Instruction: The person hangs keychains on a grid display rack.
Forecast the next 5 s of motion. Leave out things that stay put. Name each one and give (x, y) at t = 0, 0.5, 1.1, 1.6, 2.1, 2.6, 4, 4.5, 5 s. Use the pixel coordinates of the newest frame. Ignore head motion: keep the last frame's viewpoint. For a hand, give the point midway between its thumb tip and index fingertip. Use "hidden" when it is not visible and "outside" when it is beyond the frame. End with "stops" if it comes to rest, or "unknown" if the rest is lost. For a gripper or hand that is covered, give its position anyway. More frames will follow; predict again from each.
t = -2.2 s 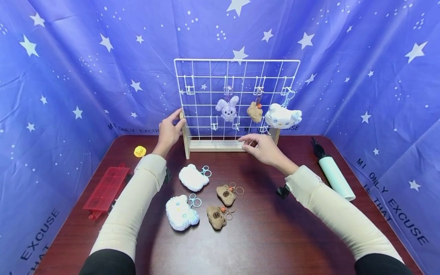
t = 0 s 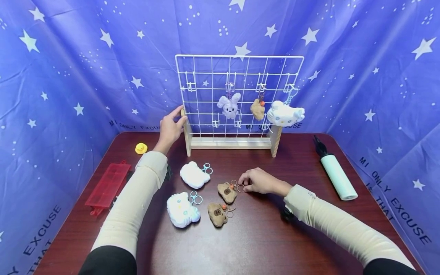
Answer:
brown capybara plush keychain: (228, 192) (228, 192) (228, 190) (231, 185) (231, 176) (222, 168) (210, 147) (202, 135) (195, 121)
right hand: (245, 189) (247, 187) (241, 177) (238, 169) (234, 163) (226, 153) (213, 130) (206, 115) (198, 99)

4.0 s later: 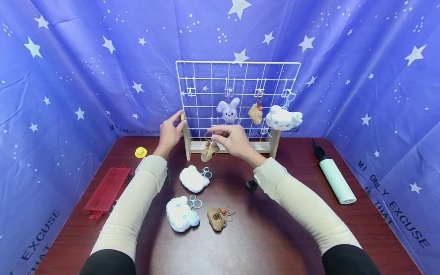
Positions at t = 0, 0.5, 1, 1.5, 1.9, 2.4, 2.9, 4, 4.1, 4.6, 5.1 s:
brown capybara plush keychain: (210, 151) (202, 139) (195, 125) (195, 117) (191, 116) stops
left hand: (187, 114) (187, 114) (187, 114) (187, 114) (187, 113) (187, 114) (188, 114) (188, 130) (188, 134) (208, 160) (212, 171)
right hand: (212, 134) (206, 120) (198, 103) (196, 94) (194, 93) (194, 92) (200, 97) (242, 139) (245, 143) (266, 150) (282, 148)

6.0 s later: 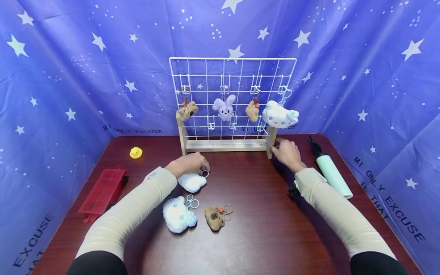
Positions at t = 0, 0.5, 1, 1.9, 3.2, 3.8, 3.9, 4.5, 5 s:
white cat plush keychain: (192, 182) (191, 182) (191, 180) (193, 176) (210, 155) (213, 149) stops
left hand: (207, 174) (204, 173) (205, 168) (204, 157) (211, 137) (214, 131) stops

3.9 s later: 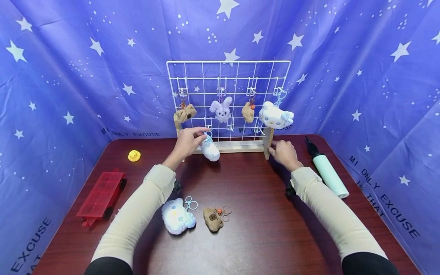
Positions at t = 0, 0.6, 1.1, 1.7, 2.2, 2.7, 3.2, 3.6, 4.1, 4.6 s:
left hand: (211, 133) (213, 132) (211, 132) (210, 133) (205, 138) (200, 145) (199, 161) (199, 181) (199, 198) (196, 205)

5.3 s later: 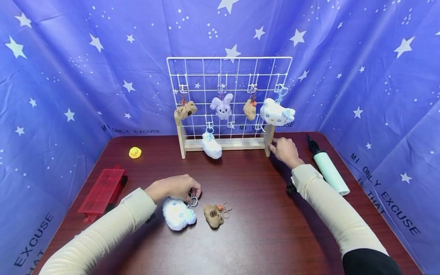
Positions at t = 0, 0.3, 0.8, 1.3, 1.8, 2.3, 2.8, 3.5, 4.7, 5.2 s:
white cat plush keychain: (179, 214) (178, 213) (179, 213) (181, 211) (182, 207) (186, 201) (197, 189) (214, 182) (235, 160) (234, 149)
left hand: (195, 202) (193, 201) (194, 199) (195, 192) (194, 186) (195, 180) (200, 174) (215, 166) (239, 143) (239, 133)

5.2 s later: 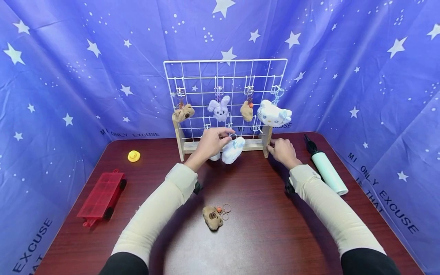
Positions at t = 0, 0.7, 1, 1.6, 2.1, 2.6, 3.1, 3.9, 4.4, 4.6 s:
left hand: (236, 135) (234, 130) (233, 130) (232, 130) (227, 136) (227, 155) (225, 168) (230, 203) (232, 210) (230, 210)

